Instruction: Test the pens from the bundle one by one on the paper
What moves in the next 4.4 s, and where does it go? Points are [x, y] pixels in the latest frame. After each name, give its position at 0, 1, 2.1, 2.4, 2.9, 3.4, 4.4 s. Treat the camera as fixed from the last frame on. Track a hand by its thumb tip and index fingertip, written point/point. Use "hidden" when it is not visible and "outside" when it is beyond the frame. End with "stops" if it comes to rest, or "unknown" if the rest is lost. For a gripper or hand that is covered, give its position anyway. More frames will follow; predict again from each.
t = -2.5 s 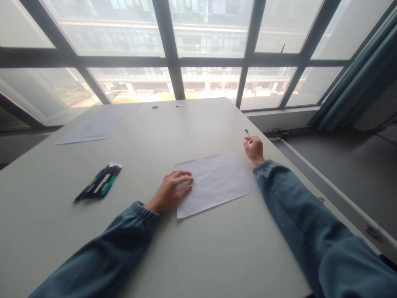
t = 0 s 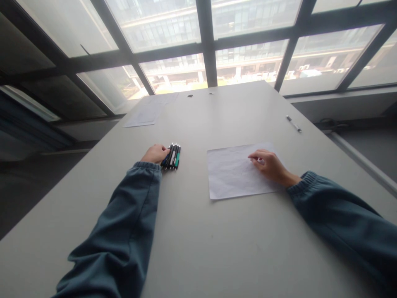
blue pen with black grip: hidden [174, 139] [238, 158] [238, 154] stops
left hand: [170, 151]/[168, 155] [177, 139]/[176, 138] [223, 161]/[223, 157] [221, 159]/[221, 156] stops
right hand: [252, 159]/[248, 160] [253, 158]/[248, 159] [255, 156]/[250, 155] [255, 154]/[254, 150] stops

